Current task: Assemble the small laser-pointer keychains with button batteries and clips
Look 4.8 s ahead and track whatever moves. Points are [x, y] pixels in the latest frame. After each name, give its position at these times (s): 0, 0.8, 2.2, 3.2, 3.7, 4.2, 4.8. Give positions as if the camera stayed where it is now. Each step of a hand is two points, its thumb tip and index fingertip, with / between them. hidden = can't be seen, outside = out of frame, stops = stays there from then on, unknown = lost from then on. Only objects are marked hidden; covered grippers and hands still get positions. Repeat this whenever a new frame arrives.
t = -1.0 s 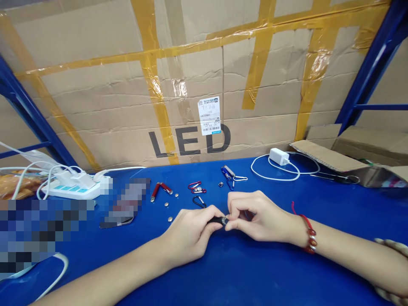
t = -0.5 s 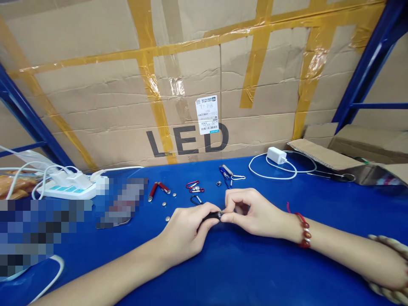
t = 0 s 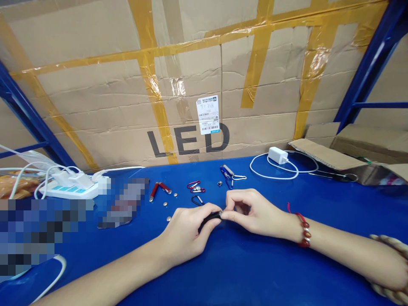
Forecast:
left hand: [217, 219]/[223, 216] [218, 219]/[226, 213] [214, 216]/[222, 218] [216, 219]/[217, 222] [218, 219]/[220, 219] [219, 218]/[225, 214] [215, 212]/[221, 211]
right hand: [220, 215]/[231, 218] [220, 211]/[232, 217] [230, 210]/[225, 217] [217, 223]/[230, 222] [218, 218]/[229, 221] [219, 219]/[231, 220] [218, 216]/[224, 213]

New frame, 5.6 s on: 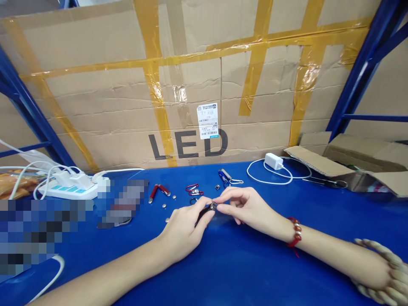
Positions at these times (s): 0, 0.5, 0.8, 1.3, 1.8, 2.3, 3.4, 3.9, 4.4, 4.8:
black laser pointer body: [207, 209] [209, 209] [209, 210] [209, 209] [210, 211] [211, 218] [210, 214] [214, 220] [211, 211] [212, 213]
left hand: [211, 210]/[213, 214] [212, 212]/[216, 209] [212, 213]/[215, 212] [212, 211]/[216, 210] [209, 213]/[215, 213] [211, 222]/[216, 222] [212, 217]/[215, 216] [214, 222]/[226, 218] [210, 213]/[218, 211] [211, 216]/[218, 218]
right hand: [215, 207]/[212, 205] [216, 207]/[211, 204] [215, 208]/[211, 206] [215, 209]/[212, 206] [216, 213]/[218, 214] [216, 224]/[225, 223] [213, 211]/[224, 218] [214, 226]/[229, 228] [216, 216]/[217, 205] [219, 211]/[221, 219]

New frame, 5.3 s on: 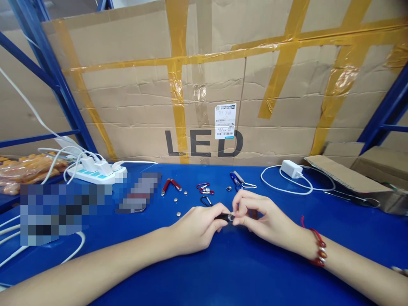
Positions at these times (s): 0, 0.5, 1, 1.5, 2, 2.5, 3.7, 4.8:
right hand: [232, 218]/[243, 227] [230, 216]/[244, 225] [227, 216]/[242, 222] stops

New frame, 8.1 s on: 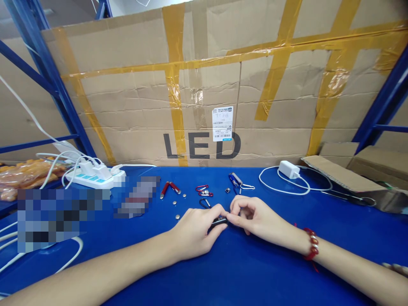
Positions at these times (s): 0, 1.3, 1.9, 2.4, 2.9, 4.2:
left hand: [224, 225]/[226, 223] [224, 225]/[227, 223] [222, 219]/[229, 216] [223, 218]/[228, 214] [223, 219]/[229, 214] [224, 221]/[229, 219]

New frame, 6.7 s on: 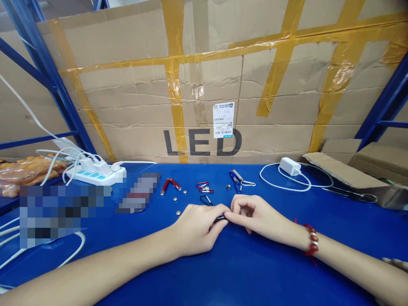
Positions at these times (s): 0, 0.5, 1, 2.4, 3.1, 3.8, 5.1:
black laser pointer body: [221, 218] [220, 209] [222, 208] [221, 215] [220, 205] [223, 211] [225, 213]
left hand: [225, 221]/[230, 218] [222, 212]/[227, 208] [221, 211]/[228, 210] [224, 217]/[225, 218] [220, 208]/[225, 204] [223, 213]/[231, 214] [223, 215]/[226, 223]
right hand: [226, 216]/[239, 223] [225, 210]/[231, 212] [229, 208]/[230, 211] [225, 212]/[242, 220] [227, 206]/[227, 200] [227, 210]/[231, 213] [229, 219]/[239, 220]

